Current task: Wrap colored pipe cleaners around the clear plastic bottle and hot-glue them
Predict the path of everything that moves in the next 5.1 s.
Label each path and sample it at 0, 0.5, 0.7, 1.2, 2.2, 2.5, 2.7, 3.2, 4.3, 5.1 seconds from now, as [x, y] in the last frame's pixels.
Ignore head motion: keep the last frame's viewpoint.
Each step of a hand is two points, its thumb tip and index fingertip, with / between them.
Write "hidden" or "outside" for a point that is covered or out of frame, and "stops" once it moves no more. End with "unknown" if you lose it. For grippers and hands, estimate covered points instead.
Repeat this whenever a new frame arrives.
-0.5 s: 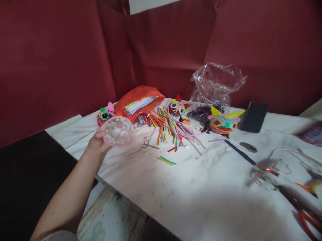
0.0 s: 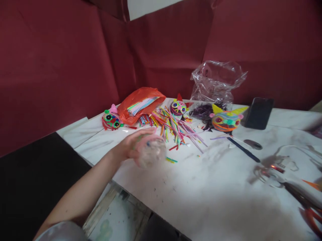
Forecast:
clear plastic bottle with pink band: [150, 151] [185, 152] [180, 148] [183, 146] [182, 145] [181, 147] [182, 149] [192, 170] [193, 177] [190, 175]
left hand: [140, 158]/[151, 134] [186, 159]/[186, 139] [181, 153]/[181, 135] [187, 159]/[184, 135] [185, 152]/[180, 134] [183, 156]/[181, 135] [183, 161]/[183, 136] [185, 186]/[202, 175] [188, 196]/[201, 179] [188, 192]/[199, 176]

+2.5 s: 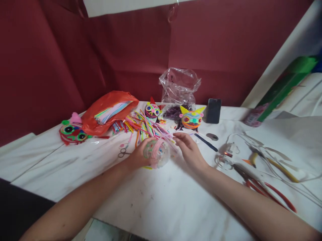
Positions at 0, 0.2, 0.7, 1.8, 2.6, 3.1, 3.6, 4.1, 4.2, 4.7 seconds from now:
clear plastic bottle with pink band: [157, 153] [158, 155] [168, 176] [168, 184] [166, 181] [165, 180] [166, 180] [166, 180] [166, 180] [170, 179]
left hand: [159, 162]/[156, 140] [159, 168]/[158, 141] [163, 194]/[176, 180] [165, 205]/[174, 185] [166, 201]/[173, 182] [165, 197]/[173, 178] [166, 199]/[172, 175] [166, 198]/[173, 174] [166, 198]/[173, 174] [165, 201]/[174, 176]
right hand: [175, 139]/[174, 136] [179, 136]/[178, 134] [186, 131]/[186, 132] [155, 123]/[156, 124] [159, 130]/[162, 130] [172, 125]/[173, 129] [172, 142]/[174, 146] [170, 143]/[173, 147] [171, 140]/[173, 144] [148, 130]/[146, 132]

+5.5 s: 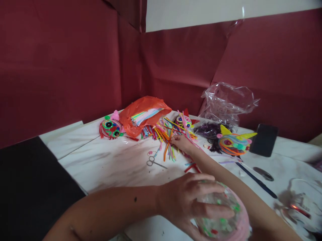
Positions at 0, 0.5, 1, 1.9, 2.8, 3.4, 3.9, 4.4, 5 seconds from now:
clear plastic bottle with pink band: [221, 214] [219, 212] [189, 158] [187, 166] [203, 186] [209, 205] [211, 208] [211, 207] [208, 203]
long yellow pipe cleaner: [174, 125] [174, 125] [174, 125] [174, 125] [174, 125] [174, 125] [174, 125] [174, 125] [173, 143]
left hand: outside/[227, 213] outside/[230, 206] [192, 167]/[183, 144] [191, 172]/[183, 149] [206, 205]/[200, 165] [209, 233]/[214, 183] [211, 237]/[216, 184] [212, 238]/[215, 184] [208, 232]/[211, 180]

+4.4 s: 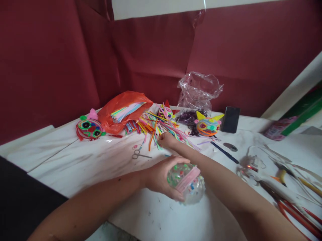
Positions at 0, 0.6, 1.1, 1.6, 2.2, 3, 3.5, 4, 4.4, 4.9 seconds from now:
clear plastic bottle with pink band: [187, 183] [184, 180] [183, 185] [185, 183] [183, 176] [184, 201] [179, 202] [178, 189] stops
craft head with yellow horns: [208, 126] [208, 126] [208, 126] [208, 126] [208, 126] [208, 126] [208, 126] [208, 126] [208, 125] [201, 124]
long yellow pipe cleaner: [160, 118] [157, 135] [178, 150] [168, 136] [169, 142] [197, 177] [200, 161] [201, 150] [198, 148] [198, 148]
left hand: [186, 206]/[190, 163] [184, 203]/[188, 160] [172, 189]/[190, 164] [175, 194]/[188, 160] [175, 188]/[183, 153] [165, 210]/[193, 180] [157, 202]/[190, 181] [161, 193]/[187, 172] [163, 193]/[188, 172] [159, 195]/[184, 171]
right hand: [157, 144]/[161, 144] [162, 145]/[168, 145] [192, 168]/[192, 166] [193, 180]/[200, 179] [194, 174]/[200, 176] [191, 161]/[181, 166] [191, 157]/[187, 160] [193, 141]/[195, 145] [214, 127]/[215, 125] [198, 126]/[207, 116]

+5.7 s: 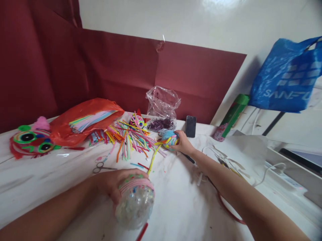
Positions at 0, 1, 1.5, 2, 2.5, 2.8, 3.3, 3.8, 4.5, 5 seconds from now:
clear plastic bottle with pink band: [135, 202] [135, 203] [134, 203] [142, 189] [149, 178] [157, 178] [154, 170] [131, 149] [135, 154] [129, 149]
craft head with yellow horns: [169, 139] [182, 126] [176, 130] [170, 133] stops
long pink pipe cleaner: hidden hidden hidden hidden hidden hidden hidden hidden [151, 148] [158, 153]
short red pipe cleaner: [142, 232] [142, 232] [142, 232] [142, 232] [142, 232] [142, 232] [142, 232] [132, 202] [134, 179] [136, 165]
short green pipe cleaner: hidden hidden hidden [132, 200] [132, 200] [132, 200] [132, 200] [131, 190] hidden hidden
short yellow pipe cleaner: hidden hidden hidden [128, 196] [128, 196] [128, 196] [128, 196] [125, 193] [126, 178] [126, 166]
right hand: [170, 147]/[173, 132] [191, 123]/[181, 124] unknown

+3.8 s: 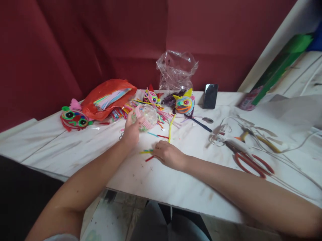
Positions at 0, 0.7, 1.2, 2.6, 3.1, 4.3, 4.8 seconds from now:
clear plastic bottle with pink band: [145, 117] [149, 122] [143, 118] [165, 141] [167, 157] stops
long pink pipe cleaner: hidden [164, 116] [171, 121] [179, 116] [188, 99] [213, 94] [189, 105]
short red pipe cleaner: [150, 158] [151, 142] [151, 132] stops
short green pipe cleaner: [149, 151] hidden hidden hidden [142, 132] stops
short yellow pipe cleaner: [145, 153] [144, 141] [143, 132] hidden hidden hidden hidden
left hand: [144, 117]/[138, 108] [149, 123]/[143, 112] [142, 118]/[137, 109] [166, 149]/[164, 128] [161, 167]/[174, 143] [161, 171]/[175, 145] [161, 174]/[174, 146]
right hand: [153, 155]/[155, 158] [174, 133]/[172, 136] [182, 130]/[179, 131] [175, 133]/[180, 133] [173, 136]/[175, 138] [184, 122]/[186, 127] [181, 127]/[184, 131]

